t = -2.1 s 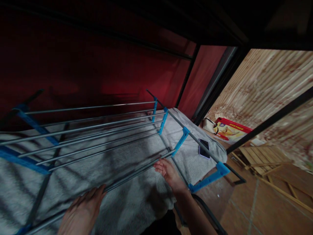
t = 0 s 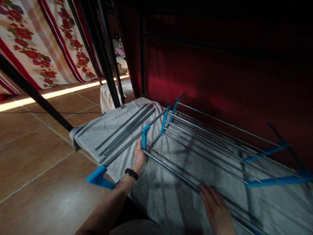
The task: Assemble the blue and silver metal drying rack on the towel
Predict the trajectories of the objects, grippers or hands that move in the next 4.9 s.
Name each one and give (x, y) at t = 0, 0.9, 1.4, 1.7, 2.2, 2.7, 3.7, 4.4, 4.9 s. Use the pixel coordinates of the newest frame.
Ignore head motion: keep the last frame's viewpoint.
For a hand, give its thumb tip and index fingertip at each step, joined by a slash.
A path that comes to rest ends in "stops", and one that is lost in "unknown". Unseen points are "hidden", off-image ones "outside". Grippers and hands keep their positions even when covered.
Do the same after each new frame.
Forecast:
silver metal rod: (190, 179) (190, 190) (190, 190) (190, 190) (190, 190) (190, 190) (191, 192) (198, 186) (199, 186)
left hand: (140, 139)/(146, 147) (140, 139)/(143, 145) (141, 138)/(144, 147) (142, 138)/(147, 146) (142, 139)/(148, 146) (143, 140)/(150, 146) (144, 154)/(145, 149) (145, 158)/(149, 152) unknown
right hand: (202, 198)/(199, 186) (146, 154)/(145, 152) (148, 154)/(145, 153) (149, 156)/(147, 149) (149, 154)/(147, 149) (149, 154)/(147, 152) (171, 183)/(165, 173) (174, 177)/(168, 171) (174, 177)/(168, 170)

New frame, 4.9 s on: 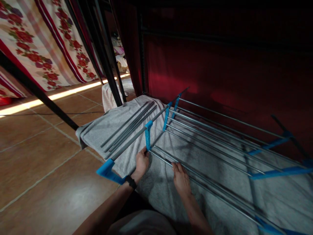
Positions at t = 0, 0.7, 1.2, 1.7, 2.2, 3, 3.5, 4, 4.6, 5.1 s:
blue and silver drying rack: (202, 148) (202, 148) (202, 148) (202, 148) (201, 147) hidden hidden (204, 143) (199, 141) (200, 141)
silver metal rod: (194, 179) (194, 179) (194, 180) (195, 181) (194, 182) (184, 173) (182, 171) stops
silver metal rod: (201, 178) (201, 179) (201, 178) (200, 178) (200, 179) (184, 168) (182, 166) (181, 166) stops
right hand: (177, 171)/(171, 164) (177, 171)/(170, 164) (177, 165)/(173, 160) (176, 164)/(172, 160) (177, 164)/(172, 160) (177, 165)/(175, 159) (178, 164)/(177, 162) (228, 212)/(224, 202) (263, 233)/(262, 222) (259, 228)/(260, 219)

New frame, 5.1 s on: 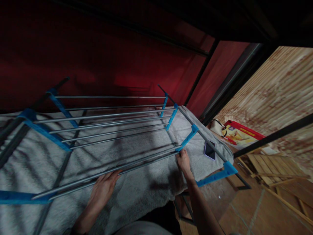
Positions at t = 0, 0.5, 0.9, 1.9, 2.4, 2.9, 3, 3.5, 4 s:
silver metal rod: (117, 169) (116, 170) (116, 170) (116, 169) (116, 169) (117, 169) (119, 164) (118, 159) (128, 159)
left hand: (117, 176)/(121, 171) (115, 176)/(121, 172) (115, 176)/(119, 172) (117, 176)/(118, 172) (116, 185)/(119, 173) (117, 170)/(121, 164) (120, 169)/(123, 162) (116, 162)/(123, 157) (123, 164)/(126, 158)

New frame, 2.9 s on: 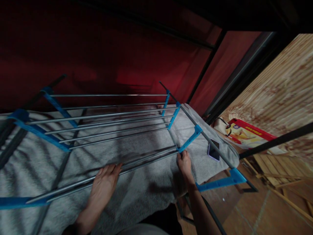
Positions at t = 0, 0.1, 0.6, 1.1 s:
silver metal rod: (117, 170) (120, 165) (119, 159) (129, 159)
left hand: (118, 171)/(122, 164) (120, 170)/(124, 163) (116, 162)/(124, 157) (124, 165)/(127, 159)

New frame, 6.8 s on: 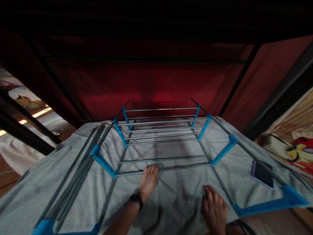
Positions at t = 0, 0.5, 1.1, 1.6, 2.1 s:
right hand: (207, 199)/(204, 188) (206, 198)/(203, 187) (209, 215)/(221, 207) (213, 221)/(214, 222) (207, 208)/(206, 204)

